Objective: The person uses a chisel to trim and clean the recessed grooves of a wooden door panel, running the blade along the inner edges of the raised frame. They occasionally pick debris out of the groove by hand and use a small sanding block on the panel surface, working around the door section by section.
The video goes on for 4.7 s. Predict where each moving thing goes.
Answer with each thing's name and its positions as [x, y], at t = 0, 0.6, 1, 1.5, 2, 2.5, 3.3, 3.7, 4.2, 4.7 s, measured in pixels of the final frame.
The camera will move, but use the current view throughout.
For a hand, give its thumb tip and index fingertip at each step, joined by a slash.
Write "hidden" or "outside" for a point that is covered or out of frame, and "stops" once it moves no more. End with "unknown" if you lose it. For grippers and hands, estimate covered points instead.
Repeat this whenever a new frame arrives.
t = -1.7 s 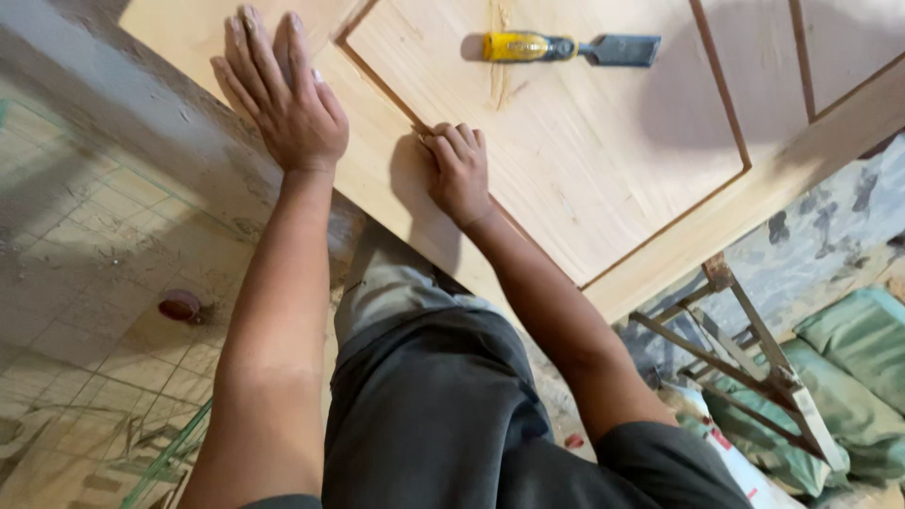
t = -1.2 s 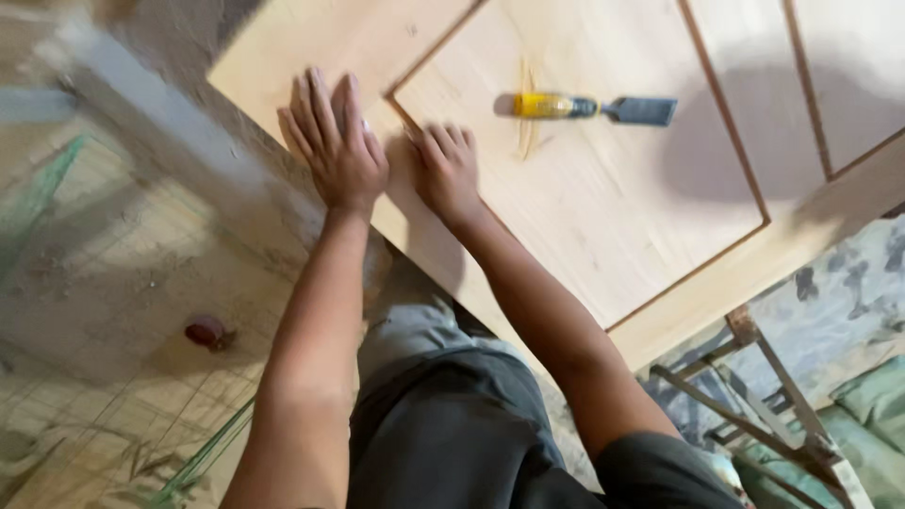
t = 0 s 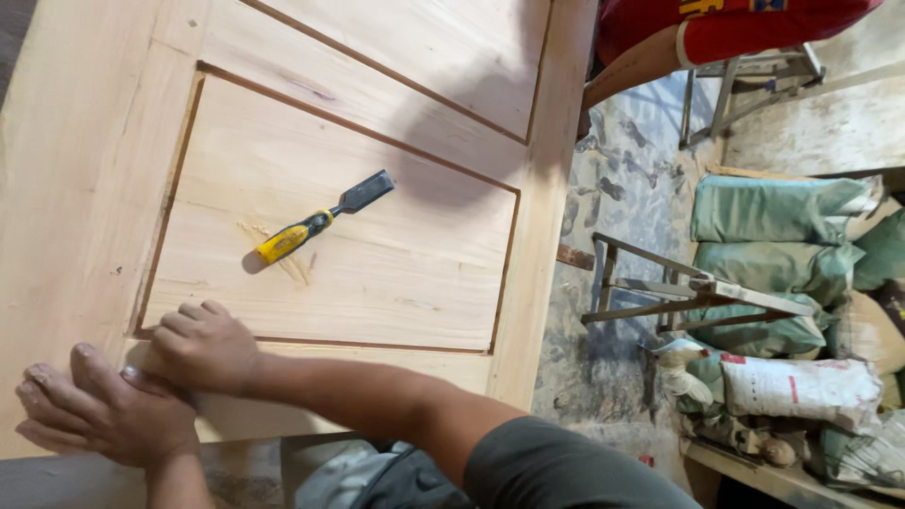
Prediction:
small folded brown sandpaper: hidden [194, 337] [198, 338] [202, 339] [207, 340] [198, 340] [182, 340] [200, 340] [252, 344] [227, 342]
left hand: [128, 362]/[86, 349] [123, 368]/[82, 349] [128, 355]/[88, 349] [146, 341]/[86, 347] [134, 373]/[84, 348] [137, 367]/[86, 345] [135, 370]/[81, 346] [135, 373]/[86, 348] stops
right hand: [166, 362]/[175, 344] [210, 353]/[200, 341] [142, 361]/[146, 339] [156, 362]/[153, 338] [219, 346]/[206, 339] [170, 347]/[155, 330] [190, 348]/[171, 335] [210, 349]/[189, 337] [263, 352]/[250, 344] [237, 351]/[220, 343]

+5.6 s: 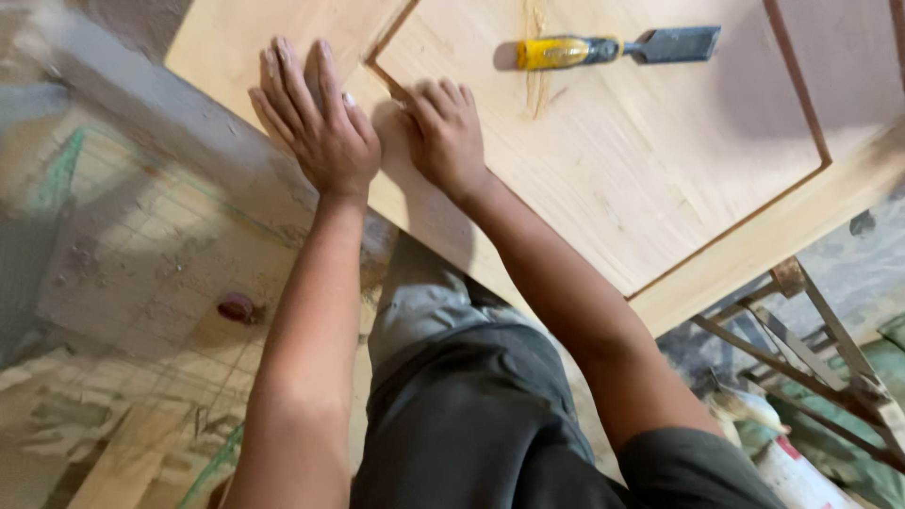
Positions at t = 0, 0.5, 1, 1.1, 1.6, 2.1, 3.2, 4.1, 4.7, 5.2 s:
small folded brown sandpaper: [400, 95] [410, 107] hidden hidden hidden hidden [488, 171] [480, 172] [513, 203] [472, 170]
left hand: [340, 94]/[314, 42] [341, 94]/[314, 39] [351, 94]/[321, 43] [360, 89]/[324, 50] [354, 85]/[320, 51] [348, 91]/[321, 51] [340, 96]/[320, 60] [336, 92]/[307, 40] [334, 102]/[307, 45] [332, 101]/[303, 48]
right hand: [416, 124]/[411, 104] [411, 124]/[411, 114] [392, 111]/[391, 95] [383, 108]/[386, 91] [359, 83]/[366, 67] [417, 126]/[413, 108] [488, 186]/[489, 176] [488, 192]/[482, 174] [511, 210]/[509, 203] [482, 191]/[474, 171]

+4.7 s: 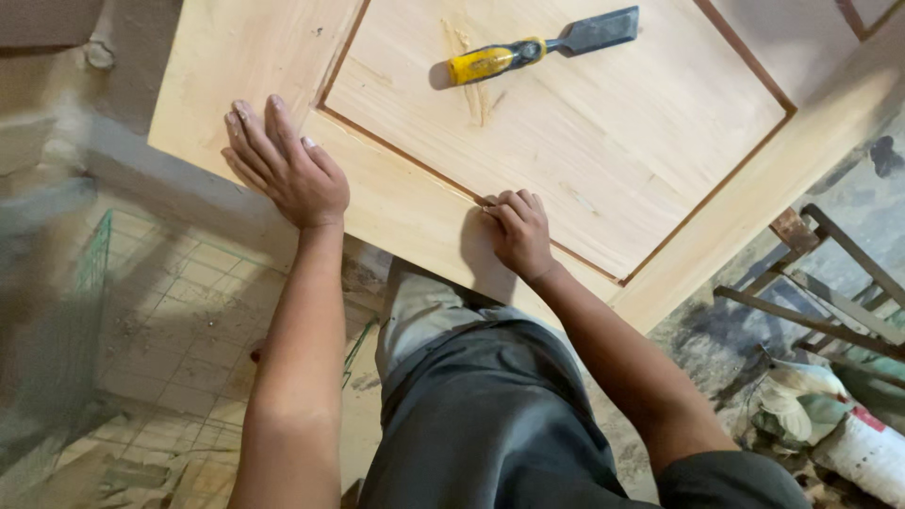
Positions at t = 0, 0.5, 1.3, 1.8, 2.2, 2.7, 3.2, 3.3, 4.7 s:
small folded brown sandpaper: [485, 205] [441, 181] [404, 161] [492, 215] [505, 217] [550, 248] [552, 281] [549, 280] [551, 232]
left hand: [303, 143]/[270, 98] [301, 142]/[268, 101] [302, 147]/[269, 103] [300, 153]/[266, 115] [334, 179]/[347, 145] [348, 178]/[347, 141] [385, 207]/[394, 173] [427, 223]/[432, 202] [515, 199]/[512, 204]
right hand: [484, 212]/[481, 206] [454, 199]/[442, 182] [409, 174]/[404, 161] [496, 226]/[494, 218] [512, 222]/[517, 217] [549, 255]/[555, 249] [552, 285]/[557, 282] [547, 282]/[552, 281] [554, 242]/[559, 232]

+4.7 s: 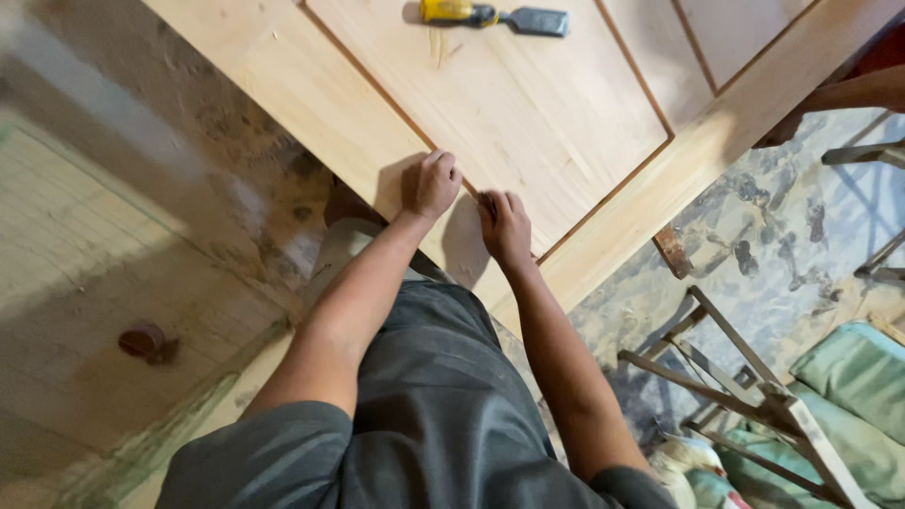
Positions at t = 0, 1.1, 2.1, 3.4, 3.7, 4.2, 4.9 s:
small folded brown sandpaper: [479, 197] [320, 21] hidden outside outside outside outside
left hand: [452, 166]/[449, 171] [254, 26]/outside [251, 34]/[215, 9] [260, 20]/outside stops
right hand: [481, 206]/[486, 197] [331, 38]/[333, 26] outside outside outside outside [306, 6]/outside

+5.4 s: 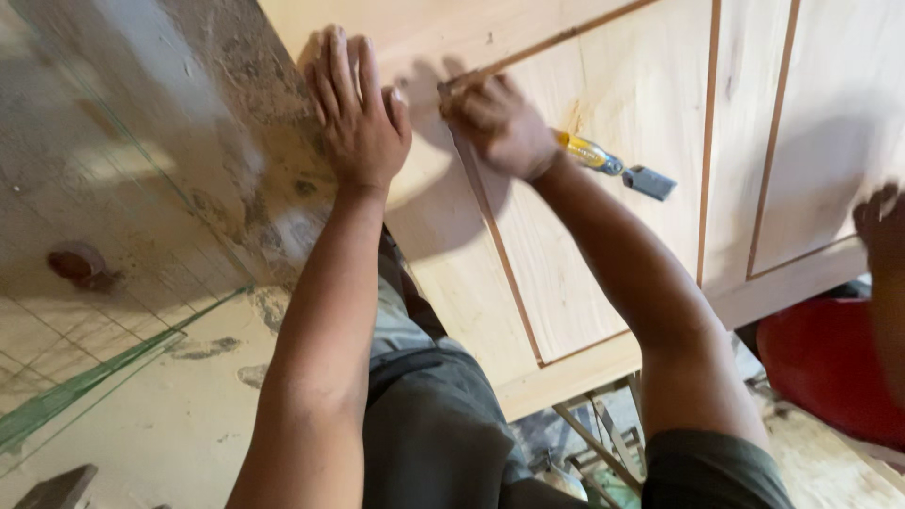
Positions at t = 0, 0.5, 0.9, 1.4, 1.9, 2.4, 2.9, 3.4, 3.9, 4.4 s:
yellow-handled chisel: [617, 167] [617, 167] [617, 167] [617, 167] [617, 167] [617, 167] [617, 167] [617, 167] [617, 167] [606, 197]
small folded brown sandpaper: [447, 96] [474, 72] [448, 84] [487, 65] hidden hidden hidden [507, 262] [573, 315] [549, 304]
left hand: [388, 91]/[357, 37] [388, 89]/[359, 38] [389, 88]/[358, 39] [386, 87]/[356, 38] [384, 89]/[354, 37] [387, 90]/[355, 37] [379, 83]/[342, 35] [364, 84]/[335, 35] [499, 153]/[534, 104] [566, 187]/[564, 166]
right hand: [455, 109]/[450, 105] [481, 74]/[479, 65] [472, 81]/[465, 74] [468, 73]/[470, 66] [465, 75]/[464, 67] [446, 86]/[458, 78] [450, 99]/[451, 85] [490, 259]/[489, 255] [546, 301]/[543, 308] [527, 285]/[527, 289]

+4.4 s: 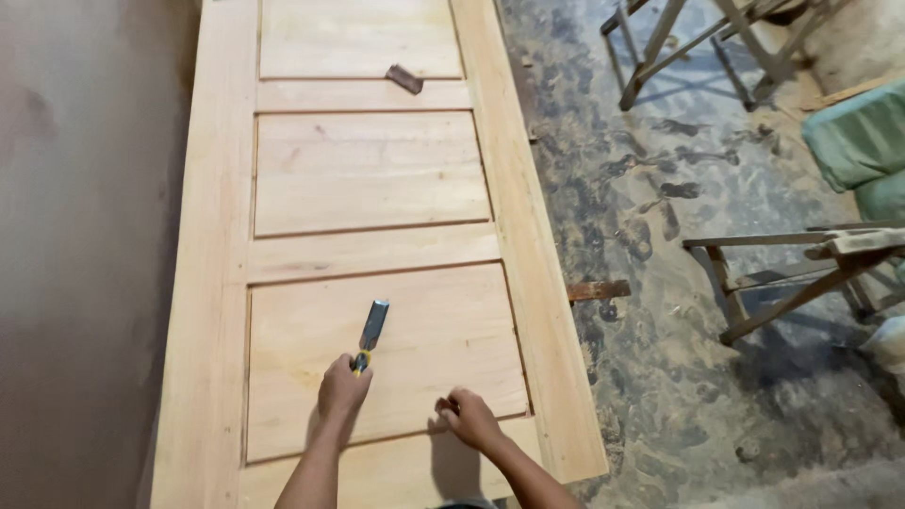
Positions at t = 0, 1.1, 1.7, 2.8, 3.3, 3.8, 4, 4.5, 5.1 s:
yellow-handled chisel: [365, 351] [327, 304] [325, 286] [318, 281] stops
small folded brown sandpaper: [444, 406] [409, 391] stops
left hand: [366, 368]/[353, 367] [323, 318]/[296, 302] [332, 299]/[297, 290] [332, 298]/[299, 290] stops
right hand: [443, 410]/[451, 408] [355, 315]/[355, 312] [350, 290]/[338, 280] [343, 284]/[329, 273] stops

